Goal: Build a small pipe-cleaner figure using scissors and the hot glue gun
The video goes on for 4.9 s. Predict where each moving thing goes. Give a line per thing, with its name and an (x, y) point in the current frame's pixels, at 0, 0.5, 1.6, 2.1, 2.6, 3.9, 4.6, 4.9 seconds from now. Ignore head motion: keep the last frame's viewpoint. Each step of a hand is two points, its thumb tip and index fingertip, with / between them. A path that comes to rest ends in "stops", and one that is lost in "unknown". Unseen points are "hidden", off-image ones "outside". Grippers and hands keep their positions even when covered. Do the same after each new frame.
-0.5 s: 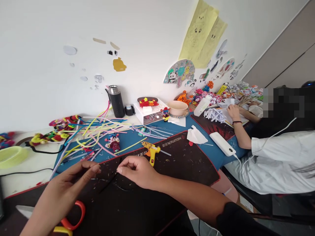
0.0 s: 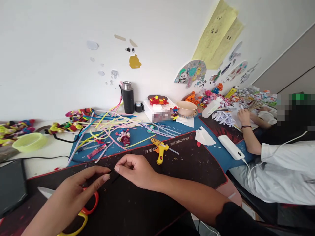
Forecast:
red and yellow scissors: (71, 206) (71, 206) (69, 205) (75, 199) (120, 165) (138, 157) (137, 159) (138, 159)
long black pipe cleaner: (111, 180) hidden hidden hidden (118, 178) (124, 171) stops
short black pipe cleaner piece: (111, 172) hidden (54, 184) (68, 193) hidden (122, 145) (123, 146) (124, 146)
right hand: (113, 169)/(115, 171) (85, 203)/(92, 191) (75, 228)/(80, 214) outside/(90, 209) (118, 189)/(120, 165) (133, 157)/(129, 157) (128, 165)/(130, 160) (128, 166)/(131, 161)

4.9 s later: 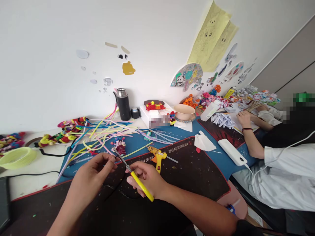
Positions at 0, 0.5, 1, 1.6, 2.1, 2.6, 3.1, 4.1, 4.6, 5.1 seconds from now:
red and yellow scissors: (132, 173) (133, 174) (133, 173) (134, 176) (137, 173) (130, 177) (134, 176) (142, 162) stops
short black pipe cleaner piece: (118, 159) (118, 159) (118, 159) (120, 159) (119, 158) (110, 157) (112, 154) (131, 161) (131, 161) (133, 166)
left hand: (117, 158)/(114, 165) (117, 157)/(114, 163) (118, 158)/(115, 163) (120, 159)/(117, 165) (119, 156)/(115, 162) (110, 156)/(107, 162) (111, 154)/(109, 160) (132, 163)/(128, 167) (132, 162)/(130, 166) (136, 165)/(131, 171)
right hand: (120, 183)/(125, 174) (121, 185)/(127, 174) (123, 185)/(128, 177) (133, 188)/(126, 180) (128, 181)/(129, 177) (120, 184)/(121, 183) (127, 176)/(126, 179) (132, 159)/(134, 160) (133, 158)/(135, 159) (132, 160)/(134, 161)

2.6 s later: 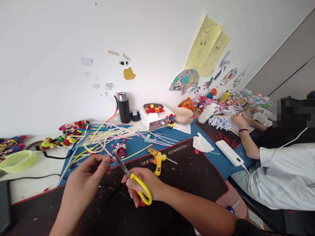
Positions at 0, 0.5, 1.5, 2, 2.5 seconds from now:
red and yellow scissors: (131, 177) (136, 176) (143, 162) stops
short black pipe cleaner piece: (112, 158) (114, 156) (132, 162) (132, 162) (134, 167)
left hand: (113, 156)/(109, 164) (113, 155)/(111, 161) (133, 163)/(130, 168) (133, 162)/(131, 167) (137, 166)/(132, 172)
right hand: (123, 184)/(122, 184) (129, 176)/(127, 180) (133, 159)/(135, 162) stops

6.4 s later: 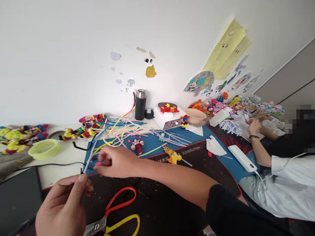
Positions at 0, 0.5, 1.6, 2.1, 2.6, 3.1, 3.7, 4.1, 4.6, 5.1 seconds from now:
pink lighter: (100, 163) (133, 168) (140, 158) (147, 158) (149, 158) (152, 161) (147, 159) stops
short black pipe cleaner piece: (81, 171) (121, 164) (130, 149) (136, 150) (139, 152) (141, 153) (141, 153) (142, 153) (143, 155) (143, 155)
left hand: (88, 174)/(84, 182) (127, 166)/(119, 168) (132, 151)/(128, 155) (140, 153)/(135, 157) (143, 154)/(136, 160) (146, 155)/(138, 161) (145, 155)/(138, 160) (147, 156)/(139, 161) stops
right hand: (93, 173)/(101, 163) (139, 162)/(141, 158) (137, 166)/(136, 162) (152, 153)/(144, 165) (151, 156)/(147, 160) (155, 150)/(148, 167) (152, 152)/(143, 163) (144, 158)/(146, 165) (140, 157)/(150, 165) (140, 160)/(150, 166)

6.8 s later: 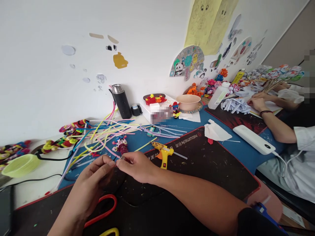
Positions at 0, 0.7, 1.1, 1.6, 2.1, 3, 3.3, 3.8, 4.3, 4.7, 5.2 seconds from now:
pink lighter: (122, 159) (124, 150) stops
left hand: (116, 160)/(110, 169) (114, 157)/(110, 167) (121, 159)/(116, 170) (117, 158)/(115, 165) (114, 157)/(112, 164) (111, 156)/(110, 161) (110, 155)/(107, 161) (110, 155)/(110, 158) (109, 156)/(110, 161) (110, 156)/(108, 163) (109, 155)/(112, 155)
right hand: (112, 164)/(127, 169) (112, 156)/(123, 156) (114, 155)/(124, 155) (112, 160)/(124, 158) (111, 162)/(122, 159) (110, 160)/(121, 160) (110, 158)/(121, 158) (109, 162)/(120, 160) (109, 159)/(122, 159) stops

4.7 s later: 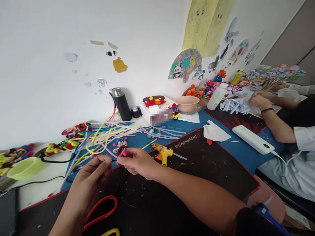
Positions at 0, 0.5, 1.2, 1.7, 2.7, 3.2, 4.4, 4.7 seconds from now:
left hand: (110, 158)/(109, 164) (109, 156)/(112, 157) (114, 160)/(112, 165) (115, 159)/(112, 167) (106, 158)/(101, 171) (116, 160)/(116, 155) (113, 158)/(112, 162) (110, 158)/(112, 157)
right hand: (110, 161)/(121, 161) (112, 160)/(123, 161) (114, 158)/(124, 159) (115, 159)/(122, 160) (117, 156)/(125, 158) (113, 160)/(123, 161) (109, 166)/(117, 165) (110, 164)/(119, 162)

